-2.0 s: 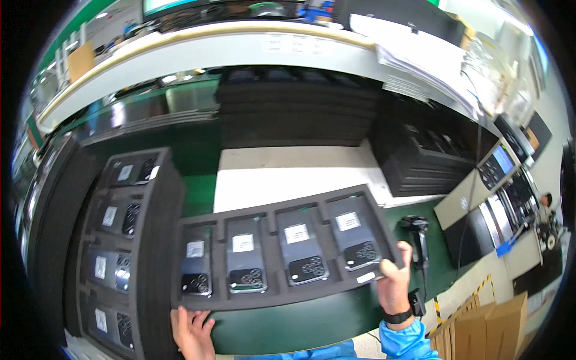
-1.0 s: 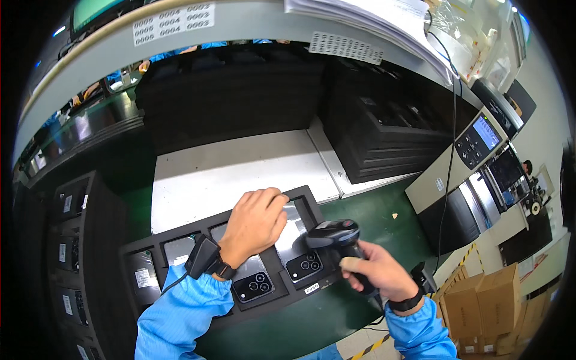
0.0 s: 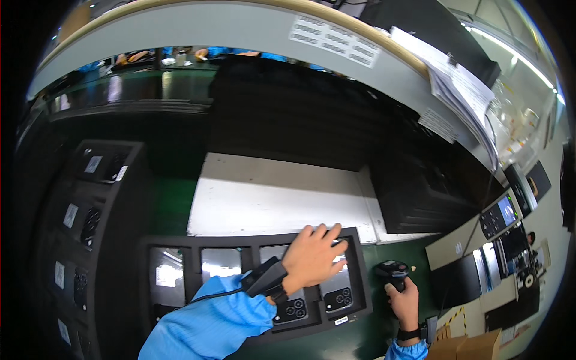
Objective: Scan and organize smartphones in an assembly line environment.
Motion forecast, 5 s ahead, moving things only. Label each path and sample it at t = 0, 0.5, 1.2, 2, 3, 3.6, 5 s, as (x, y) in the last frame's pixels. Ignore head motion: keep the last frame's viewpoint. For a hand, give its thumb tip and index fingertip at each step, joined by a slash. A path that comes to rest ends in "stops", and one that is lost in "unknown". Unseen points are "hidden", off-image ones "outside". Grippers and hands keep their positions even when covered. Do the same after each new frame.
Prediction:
black handheld barcode scanner: (394, 279) (395, 277) (395, 276) (400, 279) (394, 284) (394, 284) (327, 295)
white barcode label: hidden hidden hidden hidden (491, 253) (436, 274) hidden
left hand: (341, 261)/(341, 241) (353, 256)/(343, 240) (351, 254)/(343, 237) (354, 255)/(347, 239) (336, 252)/(329, 240) (341, 255)/(334, 241) (295, 254)/(295, 239)
right hand: (388, 287)/(392, 283) (390, 283)/(392, 280) (390, 283)/(393, 280) (394, 283)/(404, 272) (489, 243)/(484, 239) (424, 284)/(416, 285) (318, 306)/(339, 266)

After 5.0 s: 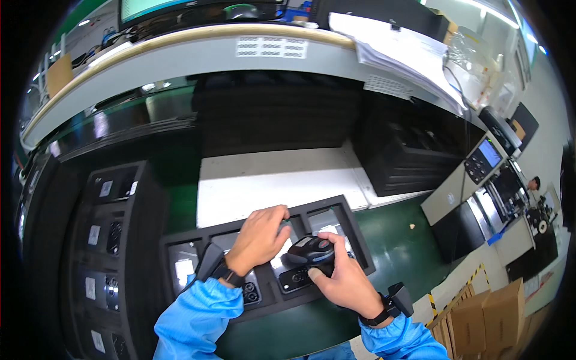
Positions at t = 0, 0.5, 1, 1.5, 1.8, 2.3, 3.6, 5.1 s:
dark smartphone: (288, 258) (279, 267) (273, 238) hidden hidden hidden (293, 230) (274, 259)
black handheld barcode scanner: (315, 256) (385, 253) (393, 255) stops
white barcode label: hidden hidden hidden hidden hidden hidden (505, 205) (298, 268)
left hand: (286, 231)/(284, 217) (272, 243)/(272, 229) (268, 237)/(268, 223) (270, 239)/(269, 225) (270, 242)/(270, 229) (271, 246)/(271, 231) (279, 246)/(274, 231) (290, 236)/(282, 221)
right hand: (314, 271)/(325, 232) (372, 259)/(381, 239) (381, 124)/(389, 129) (412, 121)/(415, 125) (414, 134)/(419, 130) (433, 134)/(439, 131) (451, 133)/(456, 134) (309, 288)/(319, 293)

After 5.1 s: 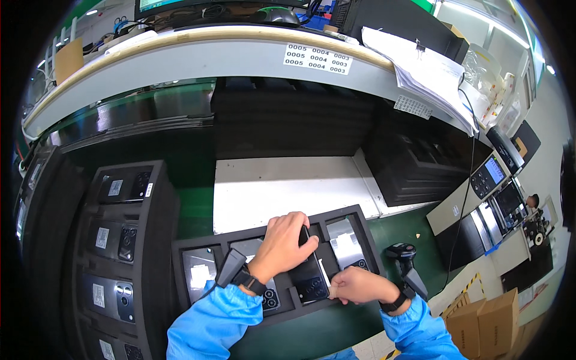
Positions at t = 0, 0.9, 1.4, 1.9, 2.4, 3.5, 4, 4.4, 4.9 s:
dark smartphone: (309, 265) (319, 250) stops
dark smartphone: (256, 274) (248, 276) (269, 263) (269, 257) (274, 263) (274, 261) (274, 261) (272, 262) (264, 263)
black handheld barcode scanner: (405, 264) (294, 276) (318, 273) (324, 255) (407, 248) hidden hidden hidden (400, 243)
left hand: (312, 241)/(304, 226) (249, 236)/(244, 229) (272, 222)/(267, 216) (272, 224)/(272, 217) (284, 237)/(282, 225) (282, 224)/(274, 218) (282, 225)/(274, 219) (281, 224)/(273, 219) (270, 231)/(261, 225)
right hand: (326, 291)/(335, 297) (293, 289)/(307, 240) (312, 286)/(325, 240) (321, 271)/(335, 235) (402, 254)/(412, 231) unknown

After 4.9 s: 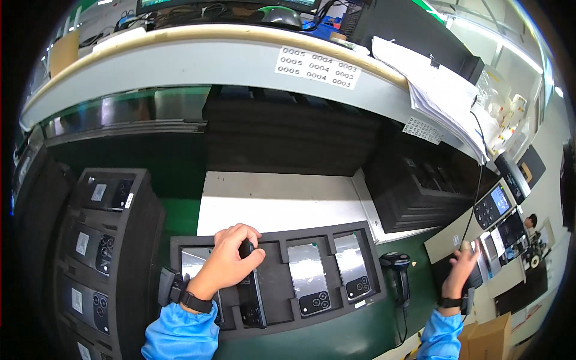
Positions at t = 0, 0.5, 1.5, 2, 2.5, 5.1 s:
black handheld barcode scanner: (398, 273) (398, 273) (398, 273) (406, 269) (235, 310) hidden
white barcode label: hidden (488, 238) (276, 301) (285, 300) stops
left hand: (260, 254)/(251, 247) (268, 253)/(258, 247) (274, 254)/(266, 246) (289, 301)/(301, 287) unknown
right hand: (464, 244)/(471, 237) (499, 227)/(492, 230) (287, 316)/(296, 318) (405, 281)/(413, 268) (234, 322)/(232, 317) unknown

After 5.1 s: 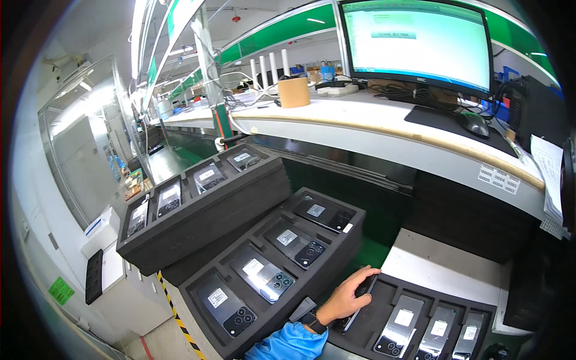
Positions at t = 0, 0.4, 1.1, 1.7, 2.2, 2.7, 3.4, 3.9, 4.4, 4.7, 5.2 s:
black foam phone tray: (414, 324) (414, 324) (414, 324) (414, 324) (414, 324) (414, 324) (421, 327) (454, 314) (514, 297) (550, 269) hidden
dark smartphone: (469, 336) (469, 336) (469, 336) (469, 336) (469, 336) (469, 336) (471, 333) (519, 305) hidden hidden hidden
dark smartphone: (437, 333) (437, 333) (437, 333) (437, 333) (437, 333) (437, 333) (442, 330) (478, 315) (547, 277) hidden hidden
dark smartphone: (400, 325) (400, 325) (400, 325) (400, 325) (400, 325) (400, 325) (406, 325) (432, 318) (528, 287) hidden hidden
dark smartphone: (358, 301) (353, 303) (360, 304) (361, 305) (360, 305) (365, 306) (368, 311) (378, 313) (488, 306) (543, 272) hidden
black handheld barcode scanner: hidden (496, 355) outside stops
white barcode label: (409, 340) (409, 340) (409, 340) (409, 340) (409, 340) (409, 340) (414, 339) (447, 335) hidden hidden hidden
white barcode label: hidden hidden hidden hidden hidden (369, 325) (375, 330) (389, 331) hidden hidden hidden
left hand: (366, 297)/(377, 271) (362, 301)/(369, 271) (365, 299)/(370, 271) (370, 302)/(373, 272) (366, 301)/(370, 270) (378, 303)/(378, 273) (363, 290)/(356, 268) (356, 279)/(358, 265) (408, 325)/(413, 303) (406, 340)/(417, 323) (408, 342)/(416, 322)

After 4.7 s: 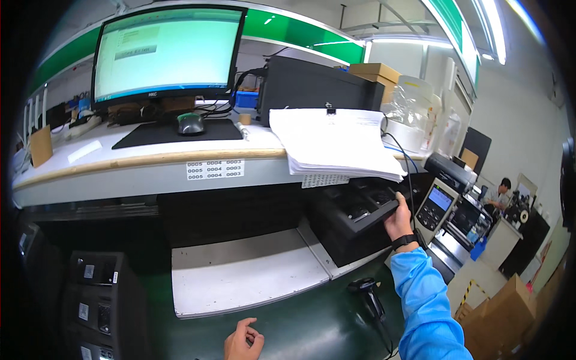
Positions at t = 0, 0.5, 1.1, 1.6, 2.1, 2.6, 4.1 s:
black foam phone tray: (360, 202) (378, 189) (371, 198) (339, 196) stops
black foam phone tray: (93, 315) (93, 315) (93, 315) (93, 315) (93, 315) (93, 315) (103, 332)
left hand: (258, 335)/(251, 318) (261, 336)/(250, 318) (264, 337)/(256, 322) (263, 337)/(257, 324) (261, 336)/(257, 323) outside unknown
right hand: (397, 193)/(388, 191) (410, 182)/(402, 182) (392, 189)/(399, 188) (353, 218)/(360, 198) (347, 211)/(355, 198) (338, 222)/(337, 205) (123, 263)/(132, 239)

